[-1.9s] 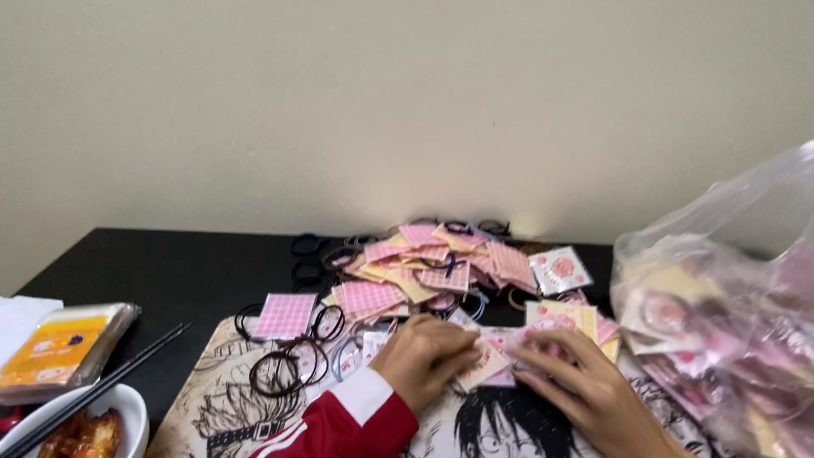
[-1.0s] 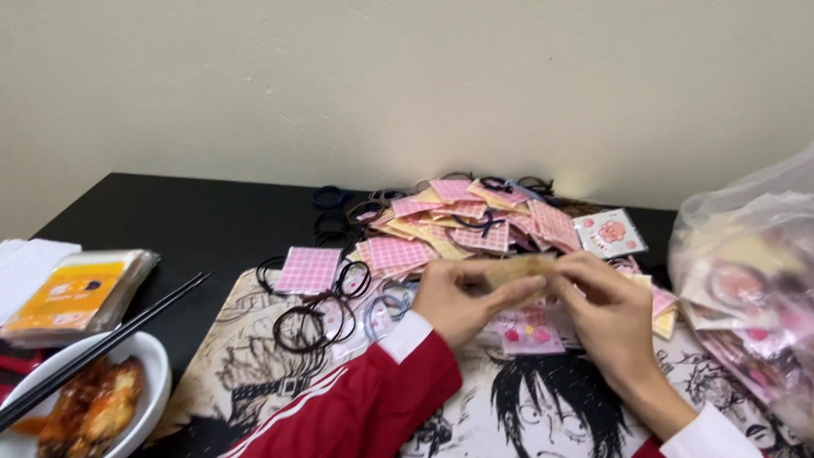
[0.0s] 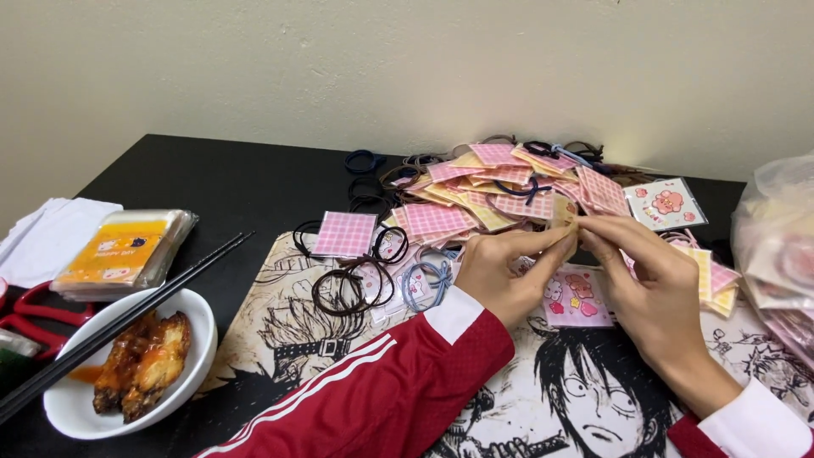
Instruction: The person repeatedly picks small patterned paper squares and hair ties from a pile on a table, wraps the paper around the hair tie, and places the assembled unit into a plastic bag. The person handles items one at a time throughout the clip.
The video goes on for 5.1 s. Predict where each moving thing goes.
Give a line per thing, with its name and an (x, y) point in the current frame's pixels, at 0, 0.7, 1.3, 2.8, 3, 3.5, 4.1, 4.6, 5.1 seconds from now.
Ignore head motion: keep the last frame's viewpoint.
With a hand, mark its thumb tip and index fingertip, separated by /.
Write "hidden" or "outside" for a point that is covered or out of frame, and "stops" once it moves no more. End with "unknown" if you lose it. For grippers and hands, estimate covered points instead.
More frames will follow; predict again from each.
yellow gingham packet: (561, 219) (563, 234) (544, 237) (513, 239) (512, 239) (513, 241) (524, 244) (532, 251) (537, 252)
light blue hair tie: hidden hidden hidden (575, 241) (586, 234) (569, 237) (568, 295) (595, 271) (587, 273)
left hand: (570, 244)/(579, 225) (574, 253)/(580, 238) (571, 238)/(562, 202) (547, 235)/(542, 214) (548, 235)/(540, 212) (545, 245)/(542, 217) (550, 248)/(553, 226) (568, 256)/(565, 235) (572, 262)/(565, 239)
right hand: (586, 246)/(581, 220) (586, 247)/(582, 225) (601, 231)/(591, 213) (589, 251)/(599, 247) (616, 237)/(616, 237) (583, 257)/(600, 218) (577, 263)/(549, 241) (586, 244)/(583, 232) (580, 248)/(583, 241)

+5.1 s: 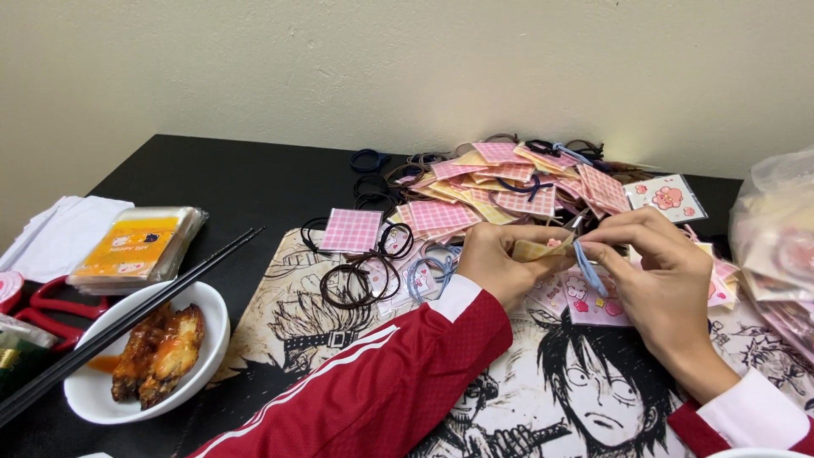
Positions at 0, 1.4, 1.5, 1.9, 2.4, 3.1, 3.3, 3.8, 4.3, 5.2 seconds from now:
yellow gingham packet: (541, 249) (534, 245) (532, 243) (530, 242) (535, 252) (562, 231) (555, 229) (550, 224) (566, 224) (570, 224)
light blue hair tie: (590, 268) (587, 251) (587, 236) (587, 229) (596, 237) (613, 228) (603, 231) (599, 229) (610, 233) (611, 228)
left hand: (576, 258)/(569, 236) (571, 253)/(566, 235) (567, 253)/(558, 228) (564, 253)/(556, 224) (574, 255)/(570, 231) (584, 251)/(573, 222) (570, 243)/(562, 222) (566, 239)/(563, 235) (562, 234)/(562, 232) (561, 229)/(565, 225)
right hand: (583, 245)/(586, 237) (578, 254)/(573, 240) (602, 235)/(579, 268) (570, 253)/(563, 234) (576, 251)/(574, 233) (591, 238)/(589, 235) (586, 239)/(580, 233) (575, 247)/(563, 234) (571, 250)/(563, 252) (576, 253)/(563, 232)

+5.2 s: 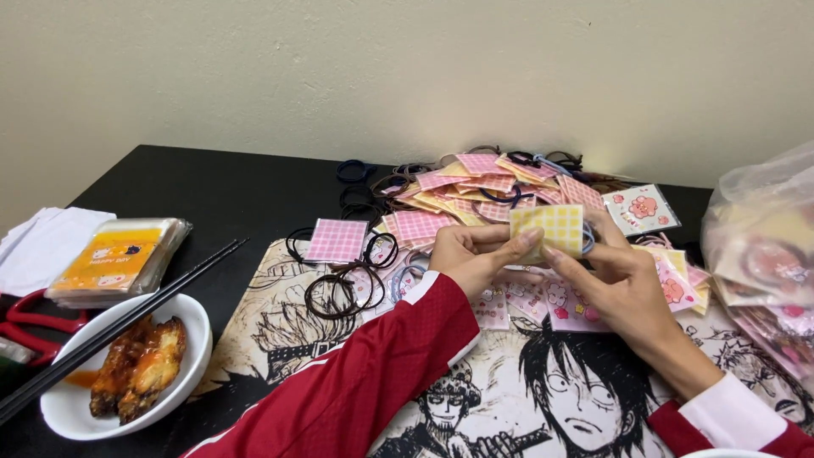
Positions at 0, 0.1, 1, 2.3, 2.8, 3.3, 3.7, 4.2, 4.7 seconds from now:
yellow gingham packet: (547, 233) (546, 232) (551, 237) (543, 243) (537, 242) (540, 250) stops
left hand: (538, 238)/(543, 233) (537, 237)/(542, 233) (532, 232)/(540, 235) (557, 277)/(548, 234) (544, 240)/(539, 228) (545, 241)/(543, 238) (551, 249)/(542, 235) (547, 259)/(540, 237) (548, 252)/(540, 232)
right hand: (553, 261)/(541, 240) (552, 259)/(558, 288) (546, 273)/(533, 250) (571, 247)/(585, 192) (569, 245)/(563, 234) (572, 243)/(569, 229) (573, 239)/(576, 225) (586, 232)/(574, 249) (579, 240)/(575, 237)

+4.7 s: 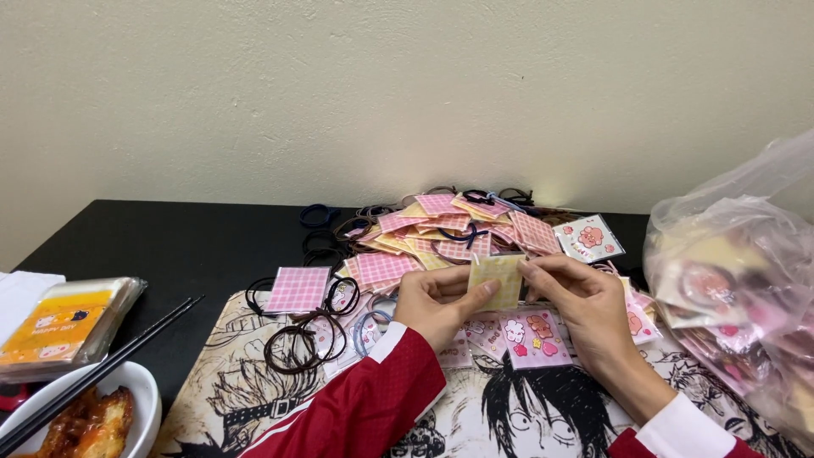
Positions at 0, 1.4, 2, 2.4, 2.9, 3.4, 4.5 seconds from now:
yellow gingham packet: (496, 282) (502, 281) (501, 278) (484, 297) (494, 285) (516, 296) hidden
left hand: (498, 286)/(491, 266) (503, 288)/(501, 268) (508, 288)/(501, 267) (500, 284)/(493, 284) (487, 270)/(486, 267) (484, 280)/(491, 279) (547, 352)/(542, 327)
right hand: (526, 272)/(523, 269) (527, 266)/(527, 261) (523, 268)/(522, 261) (518, 287)/(510, 281) (524, 275)/(520, 268) (540, 273)/(538, 280) outside

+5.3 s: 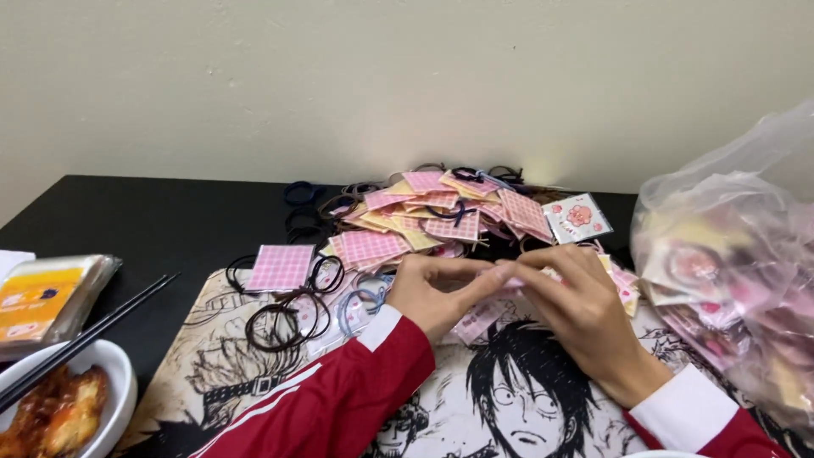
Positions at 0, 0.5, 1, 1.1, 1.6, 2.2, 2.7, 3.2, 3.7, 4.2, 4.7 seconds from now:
pink gingham packet: (509, 276) (480, 265) (481, 269) (480, 269) (481, 273) (491, 271) (444, 250) (442, 258) (443, 256) (437, 255) (456, 272)
dark brown hair tie: hidden hidden hidden hidden hidden hidden hidden hidden hidden (514, 244) (518, 275)
left hand: (508, 275)/(507, 270) (492, 264)/(496, 263) (496, 272)/(500, 272) (493, 273)/(500, 267) (492, 270)/(495, 281) (486, 272)/(490, 264) (466, 251)/(466, 244) (470, 255)/(465, 245) (475, 255)/(469, 246) (465, 256)/(456, 245) (473, 270)/(479, 261)
right hand: (514, 293)/(512, 263) (504, 273)/(506, 240) (501, 270)/(489, 252) (500, 273)/(489, 251) (505, 274)/(496, 259) (530, 257)/(524, 234) (506, 279)/(501, 254) (494, 286)/(500, 276) (501, 280)/(507, 265) (539, 245)/(538, 247) (490, 282)/(491, 257)

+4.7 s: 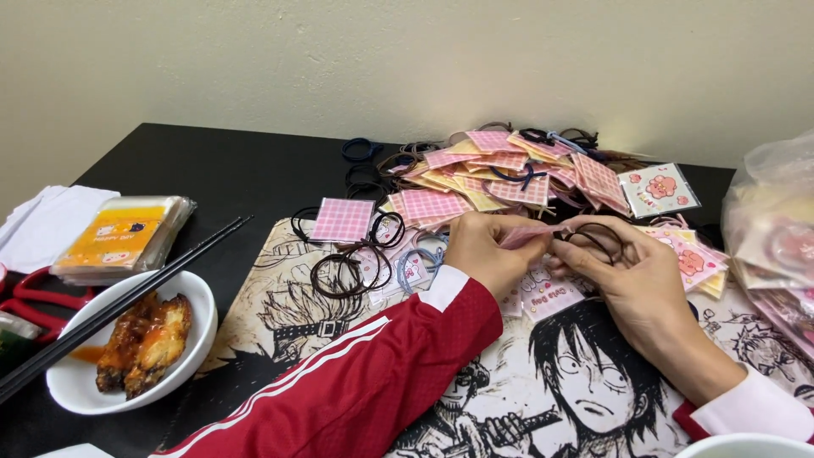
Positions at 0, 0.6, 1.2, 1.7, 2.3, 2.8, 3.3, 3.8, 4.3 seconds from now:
pink gingham packet: (524, 237) (524, 237) (533, 236) (533, 233) (531, 234) (526, 234) (529, 238) (546, 225) (560, 224)
dark brown hair tie: (593, 244) (593, 237) (594, 231) (591, 237) (590, 233) (576, 235) (574, 238) (587, 226) (597, 231)
left hand: (543, 236)/(551, 227) (558, 236)/(557, 222) (566, 247)/(558, 230) (567, 251)/(558, 230) (568, 255)/(559, 226) (561, 246)/(555, 227) (559, 250)/(555, 229) (556, 227)/(552, 216) (556, 222)/(559, 215)
right hand: (560, 250)/(563, 225) (568, 246)/(580, 227) (574, 242)/(582, 224) (577, 236)/(582, 218) (576, 238)/(581, 220) (568, 241)/(564, 233) (560, 252)/(555, 235) (575, 233)/(560, 224) (572, 237)/(559, 223)

